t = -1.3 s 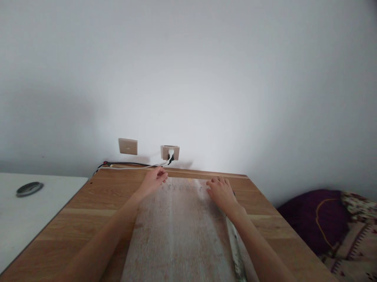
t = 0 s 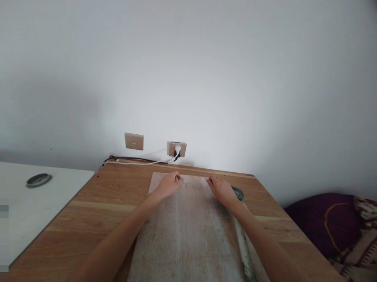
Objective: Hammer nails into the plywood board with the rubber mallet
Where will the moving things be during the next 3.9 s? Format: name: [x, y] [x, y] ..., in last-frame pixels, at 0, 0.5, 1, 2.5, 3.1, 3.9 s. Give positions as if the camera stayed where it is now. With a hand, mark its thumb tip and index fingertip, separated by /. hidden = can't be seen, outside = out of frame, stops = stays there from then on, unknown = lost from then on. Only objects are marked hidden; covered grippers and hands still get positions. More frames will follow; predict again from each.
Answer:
left hand: [181, 179]/[180, 182] [180, 184]/[182, 187] [178, 171]/[178, 177] [202, 200]/[202, 203] [200, 234]/[205, 231] [140, 261]/[145, 246]
right hand: [208, 179]/[208, 183] [199, 183]/[204, 189] [204, 172]/[201, 180] [216, 188]/[212, 174] [256, 259]/[254, 243] [252, 270]/[248, 254]

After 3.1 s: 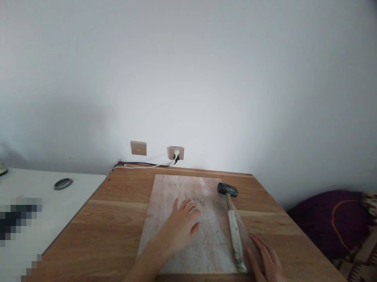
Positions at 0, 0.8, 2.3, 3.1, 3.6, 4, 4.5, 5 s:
plywood board: [190, 217] [185, 218] [134, 213] [134, 213] [134, 213] [155, 213] [179, 227] [178, 227]
left hand: [196, 224]/[201, 222] [146, 247]/[150, 236] [67, 248]/[76, 230] [65, 249]/[77, 232] unknown
right hand: [249, 249]/[249, 236] [242, 255]/[241, 244] [178, 271]/[174, 248] [179, 269]/[173, 248] [179, 270]/[172, 252] [205, 270]/[200, 251] outside/[239, 268] [231, 260]/[226, 241]

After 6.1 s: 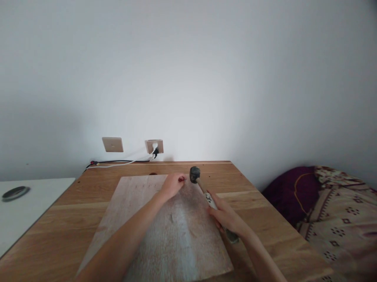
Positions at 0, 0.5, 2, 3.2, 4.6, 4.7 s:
rubber mallet with white handle: [210, 201] [211, 202] [202, 189] [200, 199] stops
left hand: [183, 182]/[188, 181] [184, 185]/[188, 184] [178, 181]/[181, 182] [178, 185]/[180, 176] [171, 198]/[174, 203] [171, 198]/[174, 202]
right hand: [207, 207]/[204, 192] [206, 208]/[206, 194] [197, 192]/[197, 184] [195, 206]/[195, 190] stops

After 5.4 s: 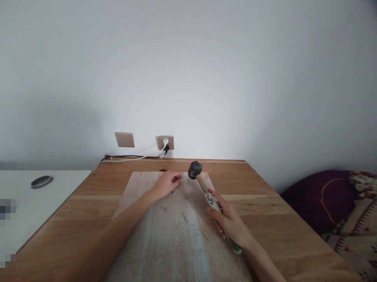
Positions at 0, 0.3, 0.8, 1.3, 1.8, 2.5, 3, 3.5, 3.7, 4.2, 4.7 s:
rubber mallet with white handle: [211, 201] [210, 200] [202, 204] [202, 205] [211, 198] [210, 199] [206, 198] [191, 204] [192, 203] [191, 203] [206, 195]
left hand: [178, 180]/[182, 181] [178, 182]/[182, 183] [178, 183]/[182, 173] [176, 185]/[180, 175] [186, 201]/[187, 205] [173, 181]/[176, 180] [171, 183]/[174, 182] [170, 183]/[174, 173] [170, 183]/[174, 174] [169, 184]/[173, 176] [186, 218]/[190, 219]
right hand: [207, 208]/[208, 191] [205, 209]/[206, 191] [198, 212]/[199, 193] [200, 212]/[199, 194] [205, 203]/[208, 188] [204, 204]/[207, 189] [199, 204]/[202, 188] [187, 212]/[189, 192] [187, 211]/[189, 192] [188, 212]/[189, 193] [198, 199]/[201, 186]

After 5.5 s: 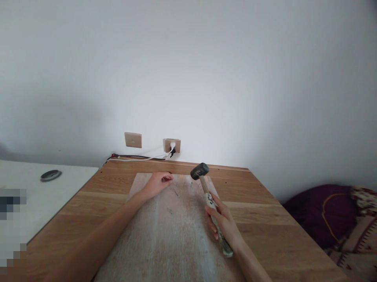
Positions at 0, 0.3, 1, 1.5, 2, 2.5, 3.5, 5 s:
rubber mallet with white handle: [210, 203] [204, 200] [190, 201] [188, 203] [188, 204] [194, 199] [181, 204] [197, 197]
left hand: [172, 180]/[174, 180] [171, 183]/[173, 183] [168, 184]/[172, 184] [169, 184]/[171, 179] [164, 183]/[167, 178] [171, 190]/[176, 189] [163, 184]/[165, 180] [177, 198]/[179, 204]
right hand: [204, 205]/[204, 191] [198, 205]/[199, 189] [186, 209]/[188, 192] [185, 212]/[186, 193] [185, 212]/[185, 193] [190, 206]/[191, 190] [177, 215]/[178, 193] [190, 200]/[193, 187]

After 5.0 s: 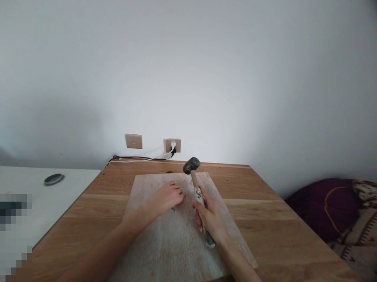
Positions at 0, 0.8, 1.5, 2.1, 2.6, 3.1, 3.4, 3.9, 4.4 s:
rubber mallet with white handle: [199, 196] [197, 196] [200, 197] [190, 202] [187, 204] [187, 205] [187, 204] [188, 203] [203, 194]
plywood board: [176, 218] [178, 217] [191, 216] stops
left hand: [179, 197]/[181, 203] [159, 176]/[161, 174] [168, 179]/[170, 178] [169, 182]/[172, 181] [168, 183]/[172, 176] [167, 183]/[171, 176] [166, 183]/[171, 176] [167, 182]/[170, 175] [184, 205]/[189, 205]
right hand: [192, 199]/[195, 186] [192, 201]/[193, 187] [194, 201]/[195, 188] [185, 209]/[185, 191] [184, 212]/[184, 193] [183, 213]/[183, 194] [184, 213]/[183, 194] [186, 211]/[185, 193] [197, 198]/[199, 185]

